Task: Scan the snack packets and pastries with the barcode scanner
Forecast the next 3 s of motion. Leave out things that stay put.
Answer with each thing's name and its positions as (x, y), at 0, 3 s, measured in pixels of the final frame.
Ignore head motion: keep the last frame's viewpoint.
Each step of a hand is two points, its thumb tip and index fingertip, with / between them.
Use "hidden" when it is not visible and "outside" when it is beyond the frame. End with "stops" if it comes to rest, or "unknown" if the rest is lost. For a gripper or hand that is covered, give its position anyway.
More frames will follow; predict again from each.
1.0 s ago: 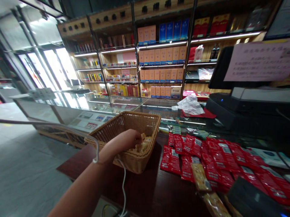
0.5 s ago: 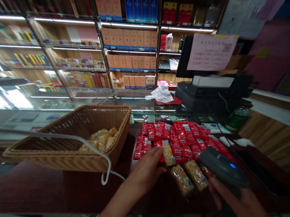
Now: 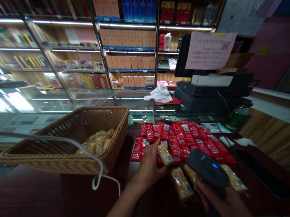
dark gray barcode scanner: (207, 169) (215, 168)
left hand: (166, 167)/(162, 140) (147, 163)/(154, 157)
right hand: (197, 179)/(200, 199) (206, 180)/(213, 203)

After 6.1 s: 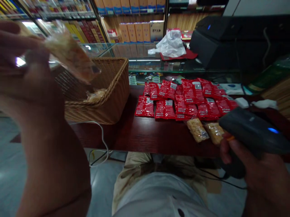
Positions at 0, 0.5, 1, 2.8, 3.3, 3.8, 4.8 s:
dark gray barcode scanner: hidden (264, 133) (261, 134) hidden hidden (246, 126) (222, 142)
clear-wrapped yellow pastry: (198, 130) (198, 130) (197, 132) (154, 117) (85, 69) hidden hidden
clear-wrapped yellow pastry: (215, 132) (215, 132) (215, 132) (215, 132) (215, 132) (215, 132) (198, 138)

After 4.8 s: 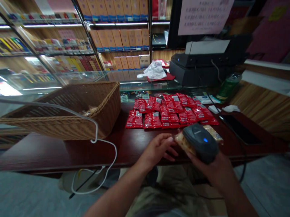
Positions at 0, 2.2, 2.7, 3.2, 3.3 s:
dark gray barcode scanner: (201, 142) hidden hidden (204, 126) (218, 122)
clear-wrapped yellow pastry: (183, 143) (137, 112) (80, 100) (84, 94) (85, 93)
left hand: (175, 139)/(174, 137) (125, 116)/(126, 118) (73, 101)/(71, 103) (93, 87)/(97, 84) (136, 101)/(141, 99)

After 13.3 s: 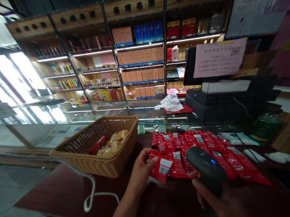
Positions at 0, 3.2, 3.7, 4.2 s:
red snack packet: (161, 167) (99, 142) stops
left hand: (158, 157)/(154, 155) (136, 133)/(139, 127) (163, 144)/(160, 140) (160, 144)/(157, 143)

